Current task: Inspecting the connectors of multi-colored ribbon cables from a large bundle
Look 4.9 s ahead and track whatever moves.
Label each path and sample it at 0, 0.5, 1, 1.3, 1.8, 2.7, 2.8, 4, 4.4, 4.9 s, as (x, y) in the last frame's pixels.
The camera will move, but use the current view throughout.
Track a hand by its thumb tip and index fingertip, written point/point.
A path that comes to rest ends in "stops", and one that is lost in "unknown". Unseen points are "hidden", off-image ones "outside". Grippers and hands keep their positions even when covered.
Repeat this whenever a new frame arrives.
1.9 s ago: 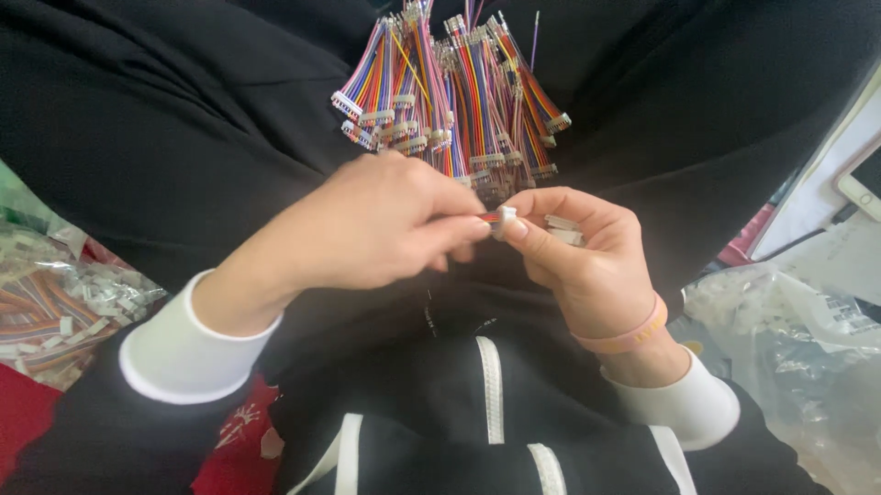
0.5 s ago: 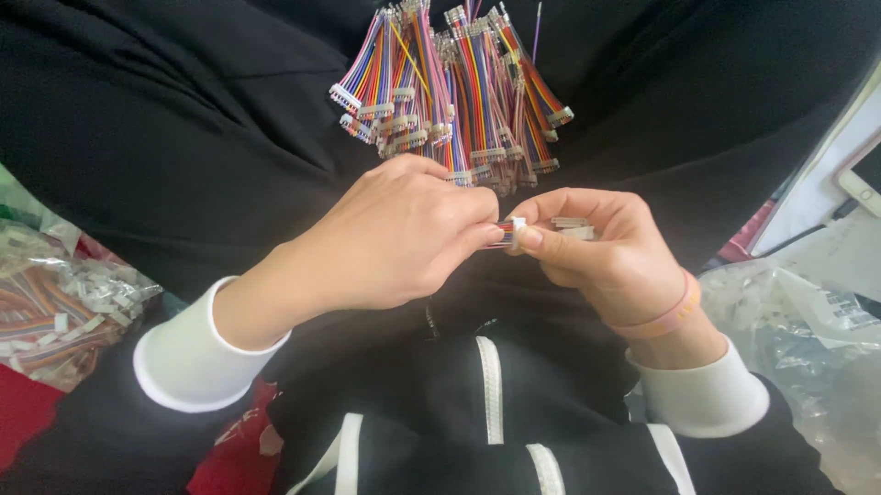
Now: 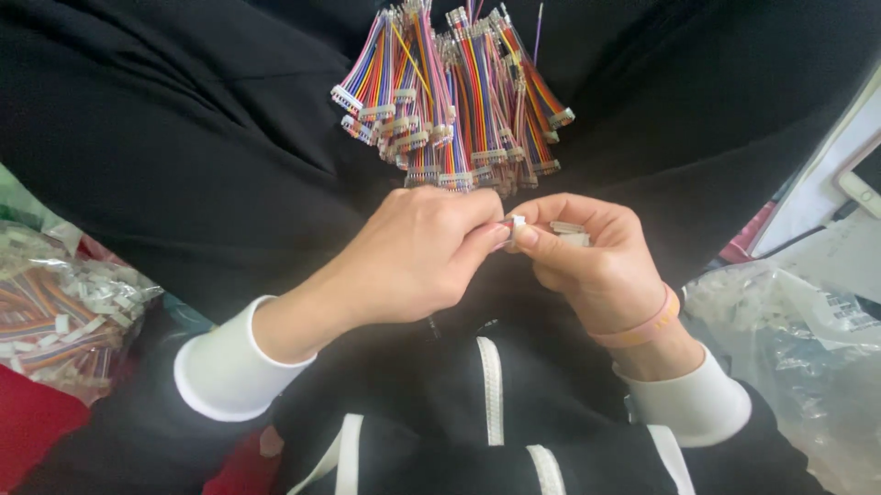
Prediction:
multi-colored ribbon cable: hidden (530, 77) (547, 104) (552, 107) (513, 138) (489, 195) (494, 230) (477, 238) (500, 175) (505, 177)
handful of white connector housings: (570, 234) (597, 138) (606, 203) hidden hidden hidden hidden hidden (591, 232) (604, 207)
left hand: (498, 228)/(486, 242) (496, 233)/(506, 223) (559, 162)/(595, 133) (540, 169)/(552, 157) (544, 183)/(563, 171) (504, 158)/(534, 149) (528, 195)/(555, 183) (520, 207)/(537, 205) (506, 192)/(525, 192) (514, 196)/(531, 194)
right hand: (525, 237)/(516, 225) (561, 119)/(567, 116) (602, 161)/(594, 187) (556, 189)/(538, 206) (542, 204)/(521, 213) (521, 249)/(502, 245) (589, 172)/(551, 173) (550, 166)/(529, 180) (576, 161)/(517, 164) (553, 181)/(538, 183)

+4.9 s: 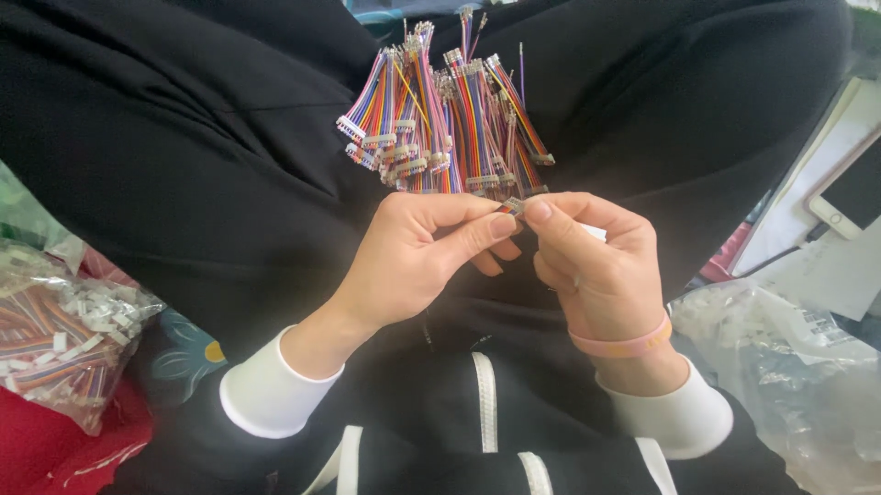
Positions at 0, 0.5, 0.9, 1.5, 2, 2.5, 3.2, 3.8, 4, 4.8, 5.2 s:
multi-colored ribbon cable: (501, 209) (499, 212) (448, 271) (453, 292) (482, 286) (439, 284) (489, 260) stops
handful of white connector housings: (592, 237) (583, 239) (560, 255) (550, 285) (557, 263) (562, 255) (565, 255) (558, 261) (559, 259) (566, 256) (569, 256)
left hand: (509, 227)/(525, 224) (507, 229)/(523, 228) (497, 236)/(514, 239) (493, 272)/(509, 284) (498, 293)/(510, 302) (493, 284)/(496, 296) (492, 281)/(483, 297) (484, 266)/(477, 286) (482, 266)/(472, 285) (489, 256)/(475, 274) (481, 259)/(465, 286)
right hand: (545, 212)/(531, 213) (545, 212)/(528, 213) (565, 224)/(503, 184) (531, 239)/(500, 252) (519, 282)/(499, 263) (534, 264)/(512, 246) (525, 266)/(509, 249) (504, 268)/(498, 249) (506, 266)/(501, 248) (515, 263)/(506, 241) (519, 261)/(512, 241)

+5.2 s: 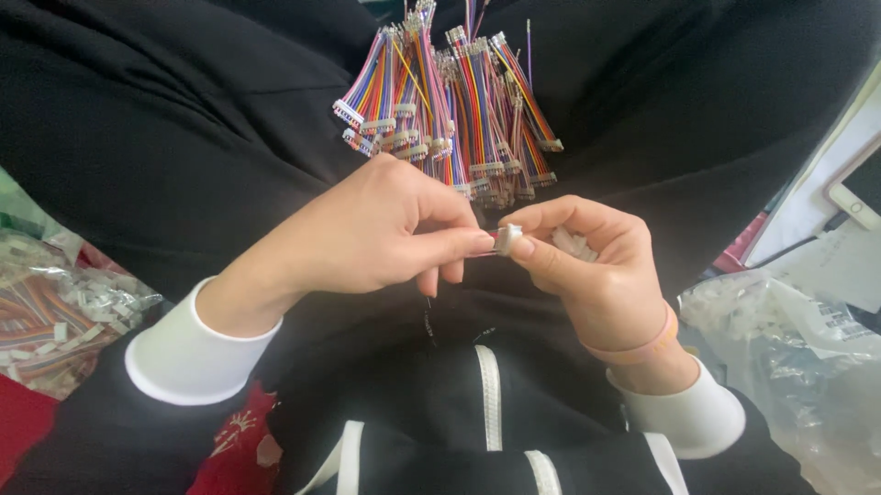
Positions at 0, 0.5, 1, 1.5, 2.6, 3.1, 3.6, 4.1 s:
multi-colored ribbon cable: (489, 243) (492, 234) (480, 244) (478, 244) (497, 216) (494, 221) (493, 219) (480, 216)
handful of white connector housings: (573, 245) (566, 243) (558, 245) (553, 246) (563, 231) (553, 233) (549, 234) hidden
white connector housing: (508, 239) (508, 233) (501, 236) (497, 236) (515, 216) stops
left hand: (480, 247)/(462, 276) (488, 243)/(470, 268) (481, 237)/(464, 265) (474, 236)/(455, 264) (487, 216)/(486, 209) (488, 220)/(484, 195) (487, 214)/(478, 195) (466, 195)/(455, 190)
right hand: (520, 250)/(513, 229) (516, 244)/(509, 226) (504, 245)/(502, 230) (497, 249)/(494, 230) (522, 228)/(518, 209) (514, 228)/(507, 213) stops

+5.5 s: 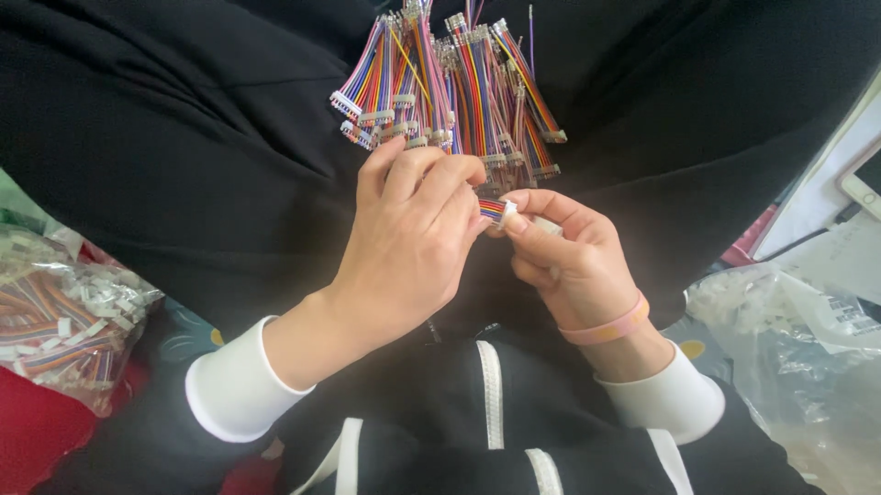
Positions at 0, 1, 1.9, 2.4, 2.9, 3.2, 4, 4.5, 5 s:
multi-colored ribbon cable: (489, 210) (471, 224) (443, 240) (443, 240) hidden hidden hidden hidden hidden
multi-colored ribbon cable: hidden hidden (406, 108) (463, 112) (440, 156) (442, 228) (440, 229) (486, 248) (501, 283)
handful of white connector housings: (546, 227) (539, 239) hidden hidden (527, 231) (532, 224) (543, 205) hidden hidden
white connector housing: (508, 213) (485, 225) (473, 242) (473, 242) hidden hidden hidden hidden hidden
white connector housing: hidden hidden hidden hidden hidden hidden hidden (512, 219) (497, 249)
left hand: (480, 207)/(473, 200) (468, 234)/(464, 223) (388, 143)/(372, 194) (452, 162)/(431, 180) (434, 121)/(481, 136) (466, 184)/(493, 161) (470, 190)/(498, 185) (480, 261)/(495, 274) (489, 293)/(505, 301)
right hand: (514, 223)/(507, 205) (496, 237)/(488, 219) (491, 198)/(473, 200) (482, 160)/(458, 154) (474, 230)/(469, 220) (537, 200)/(513, 192) (571, 177)/(508, 136) (515, 222)/(501, 198) (505, 260)/(486, 267)

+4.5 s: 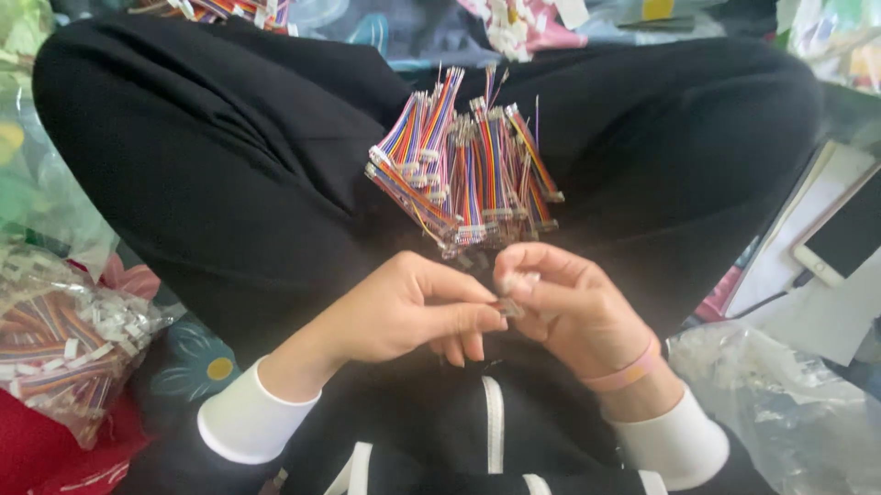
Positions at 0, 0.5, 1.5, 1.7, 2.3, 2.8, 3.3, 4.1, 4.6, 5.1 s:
multi-colored ribbon cable: (493, 308) (506, 340) (500, 287) (499, 284) (496, 276) (486, 274) (489, 275) (485, 277) hidden hidden
handful of white connector housings: hidden hidden hidden hidden (571, 281) (557, 284) (558, 286) (543, 294) hidden hidden
white connector housing: (515, 283) (501, 309) (518, 286) (517, 283) (512, 277) (503, 273) (504, 275) (496, 279) hidden hidden
left hand: (488, 320)/(500, 332) (497, 349)/(509, 356) (494, 306)/(485, 322) (495, 296)/(488, 312) (491, 290)/(480, 307) (475, 287)/(462, 317) (485, 287)/(463, 311) (482, 281)/(458, 309) (477, 259)/(465, 243) (468, 220)/(451, 217)
right hand: (518, 286)/(506, 265) (509, 319)/(491, 324) (540, 289)/(518, 275) (536, 286)/(518, 274) (521, 285)/(512, 270) (507, 283)/(505, 271) (511, 286)/(506, 271) (498, 290)/(497, 276) (511, 271)/(506, 285) (504, 243)/(482, 241)

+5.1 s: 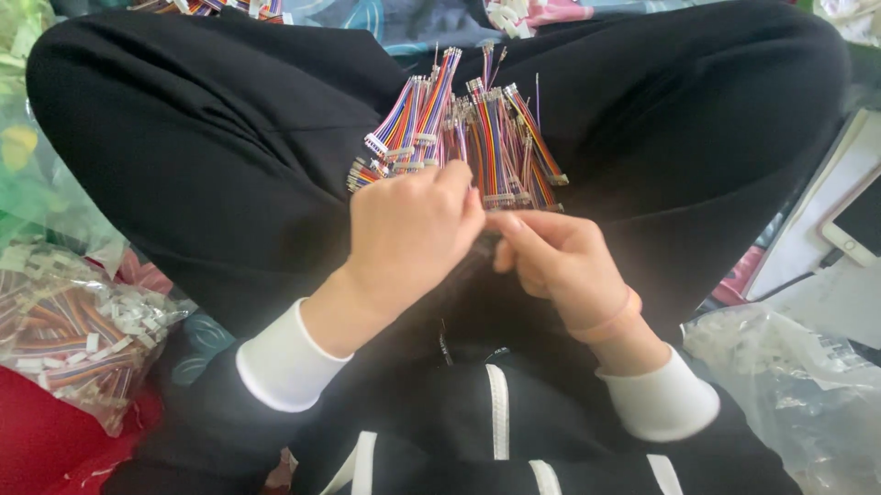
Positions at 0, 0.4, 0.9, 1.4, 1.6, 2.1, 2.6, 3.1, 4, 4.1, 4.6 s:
multi-colored ribbon cable: (461, 154) (469, 169) (464, 178) (497, 182) (480, 201) (485, 278) (472, 276) (454, 278) (500, 306) (502, 309) (488, 288)
handful of white connector housings: hidden hidden hidden (554, 251) (546, 264) (558, 265) (572, 266) (547, 264) (545, 277) (545, 282) (551, 311)
white connector housing: hidden hidden hidden hidden hidden hidden hidden (524, 230) (510, 294) (511, 297) (514, 288)
left hand: (471, 197)/(453, 194) (471, 216)/(471, 220) (478, 192)/(496, 200) (509, 233)/(531, 210) (488, 193)/(515, 198) (522, 256)/(537, 249) (517, 251)/(529, 244) (489, 263)/(504, 269) (498, 315)/(510, 324) (501, 317)/(512, 321) (489, 301)/(493, 317)
right hand: (508, 219)/(486, 218) (487, 201)/(472, 207) (481, 240)/(484, 247) (510, 250)/(506, 245) (497, 268)/(496, 268) (526, 217)/(511, 213) (558, 207)/(505, 214) (535, 234)/(511, 211) (520, 295)/(494, 264) (520, 298)/(502, 290) (526, 288)/(508, 282)

